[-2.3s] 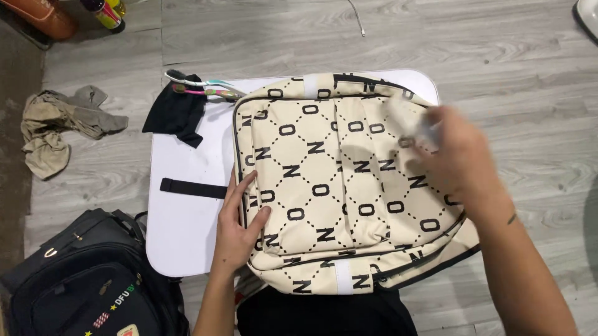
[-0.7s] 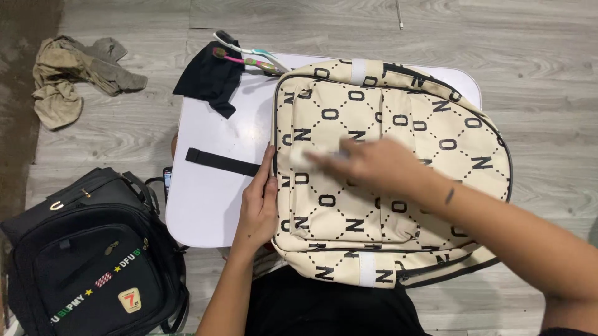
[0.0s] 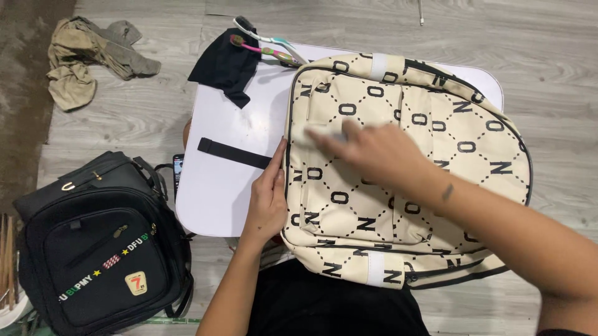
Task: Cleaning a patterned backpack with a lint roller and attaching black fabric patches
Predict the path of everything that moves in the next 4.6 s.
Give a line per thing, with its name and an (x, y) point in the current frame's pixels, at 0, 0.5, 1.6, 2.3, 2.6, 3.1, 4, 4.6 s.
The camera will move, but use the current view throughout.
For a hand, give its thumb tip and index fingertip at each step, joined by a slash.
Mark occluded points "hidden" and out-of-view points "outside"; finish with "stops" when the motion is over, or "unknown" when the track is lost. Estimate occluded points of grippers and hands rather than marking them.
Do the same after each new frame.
white scrub brush with grey handle: (322, 137) (313, 197) (421, 171) (380, 130) (378, 131) (365, 128) (371, 112) (370, 149)
cream backpack with letter pattern: (405, 168) (401, 168) (410, 170) (410, 174) (407, 171) (406, 184) (407, 181) (405, 178)
left hand: (277, 172)/(282, 140) (275, 172)/(278, 140) (289, 157)/(296, 138) (331, 80)/(343, 67) (325, 77)/(342, 73) (339, 83)/(347, 78) (315, 81)/(327, 78) (314, 84)/(324, 65)
right hand: (343, 152)/(315, 139) (343, 206)/(310, 196) (432, 187)/(420, 157) (399, 147)/(389, 118) (401, 145)/(387, 125) (395, 148)/(373, 121) (393, 141)/(383, 118) (403, 159)/(383, 138)

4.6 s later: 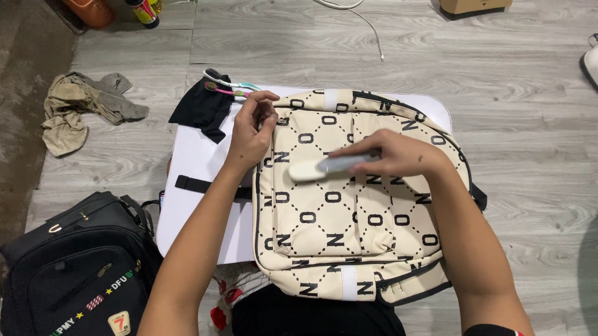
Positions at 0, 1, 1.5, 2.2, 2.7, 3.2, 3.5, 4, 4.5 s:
white scrub brush with grey handle: (322, 167) (325, 142) (332, 143) (335, 139) (334, 140) (312, 181) (333, 137) (326, 163) (324, 178)
cream backpack with letter pattern: (360, 191) (361, 196) (362, 205) (359, 204) stops
left hand: (272, 116)/(277, 100) (289, 117)/(284, 114) (293, 120)/(291, 116) (275, 118)/(281, 115) (276, 117)/(282, 116) (275, 116)/(280, 114) (279, 117)/(279, 113) (282, 118)/(277, 110) (280, 116)/(283, 109)
right hand: (350, 174)/(334, 157) (349, 148)/(336, 131) (353, 155)/(340, 133) (351, 152)/(341, 131) (351, 150)/(340, 130) (332, 186)/(316, 173) (342, 152)/(333, 139) (342, 172)/(333, 162) (343, 182)/(329, 173)

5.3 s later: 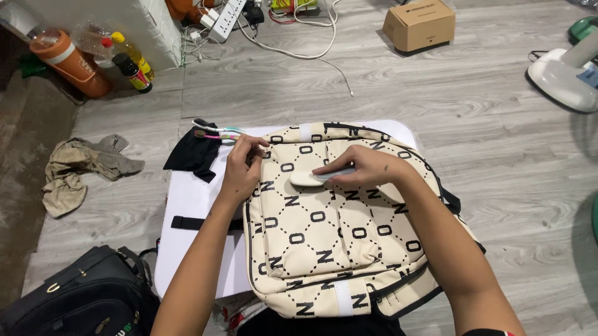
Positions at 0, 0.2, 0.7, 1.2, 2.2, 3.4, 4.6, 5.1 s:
white scrub brush with grey handle: (316, 177) (309, 186) (307, 178) (310, 188) (312, 180) (342, 133) (419, 176) (400, 164)
right hand: (330, 183)/(318, 176) (326, 191)/(312, 183) (322, 185)/(312, 178) (323, 190)/(313, 184) (327, 183)/(315, 174) (359, 138)/(345, 134) (430, 195)/(423, 182) (403, 183)/(396, 165)

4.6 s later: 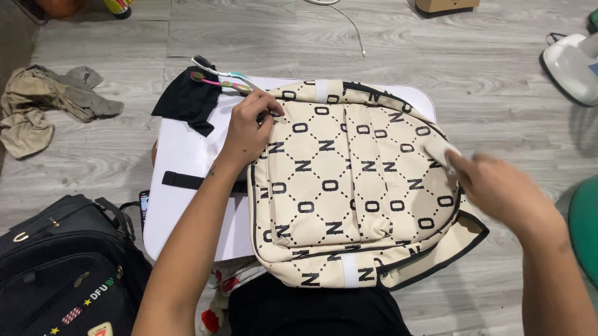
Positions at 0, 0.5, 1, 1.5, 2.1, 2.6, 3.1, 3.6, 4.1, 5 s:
white scrub brush with grey handle: (444, 154) (425, 138) (429, 150) (496, 133) (424, 112) (401, 105) (405, 107) (409, 108) (473, 167) (468, 202)
left hand: (263, 117)/(280, 115) (269, 116)/(282, 116) (269, 117)/(282, 116) (268, 117)/(281, 116) (269, 116)/(282, 117) (268, 116)/(281, 116) (269, 116)/(282, 117) (267, 118)/(283, 117) (268, 117)/(282, 117) (280, 175)/(251, 137)
right hand: (454, 175)/(445, 160) (425, 159)/(418, 139) (432, 165)/(427, 147) (492, 157)/(494, 134) (430, 126)/(423, 110) (408, 122)/(401, 105) (416, 122)/(403, 109) (410, 127)/(403, 110) (464, 185)/(474, 164) (448, 211)/(451, 225)

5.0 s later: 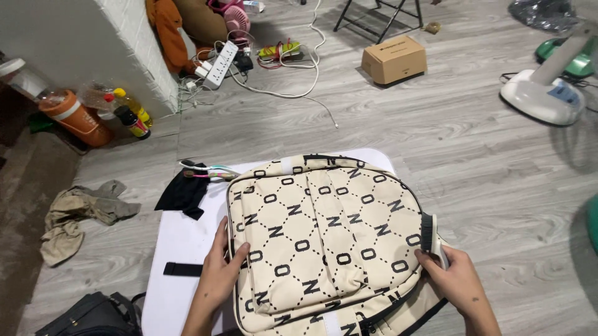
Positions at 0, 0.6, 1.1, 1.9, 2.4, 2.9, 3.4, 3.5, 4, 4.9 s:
white scrub brush with grey handle: (434, 241) (419, 233) (271, 233) (261, 203) (261, 256) (247, 229) (226, 200) (230, 217) (224, 204) (234, 227)
cream backpack with letter pattern: (324, 241) (315, 242) (310, 247) (311, 243) (312, 239) (312, 237) (318, 236) stops
left hand: (246, 244)/(223, 216) (252, 271)/(222, 235) (243, 277)/(220, 243) (240, 278)/(220, 245) (240, 278)/(220, 244) (238, 277)/(220, 242) (244, 282)/(218, 245) (244, 282)/(218, 246) (247, 282)/(219, 245) (248, 286)/(215, 246)
right hand: (418, 253)/(426, 267) (418, 248)/(428, 232) (281, 245)/(267, 227) (268, 218)/(256, 201) (284, 266)/(250, 250) (264, 240)/(239, 224) (235, 209)/(225, 201) (242, 224)/(230, 216) (238, 212)/(220, 206) (245, 236)/(235, 227)

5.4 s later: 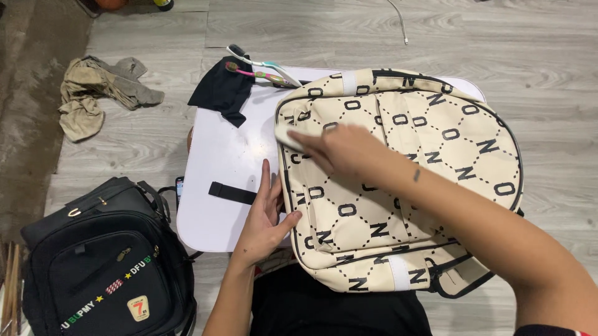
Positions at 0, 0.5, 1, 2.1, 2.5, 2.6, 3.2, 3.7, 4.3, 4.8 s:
white scrub brush with grey handle: (293, 137) (288, 117) (392, 205) (509, 171) (536, 171) (560, 172) (487, 175) (457, 175) (453, 173) (451, 173)
black cloth: (222, 89) (222, 89) (222, 89) (222, 89) (222, 89) (222, 89) (233, 85) (186, 85) (286, 118) (285, 159)
left hand: (301, 216)/(263, 162) (299, 216)/(261, 162) (301, 202)/(281, 156) (293, 183)/(276, 153) (292, 176)/(278, 158) (295, 175)/(285, 157) (247, 97)/(226, 68) (179, 90)/(180, 73) (290, 130)/(292, 108) (284, 167)/(285, 162)
right hand: (306, 151)/(293, 135) (305, 136)/(287, 115) (405, 220)/(387, 190) (506, 181)/(510, 170) (534, 188)/(543, 174) (556, 192)/(568, 176) (496, 193)/(506, 173) (459, 194)/(466, 170) (457, 191)/(459, 167) (456, 191)/(457, 168)

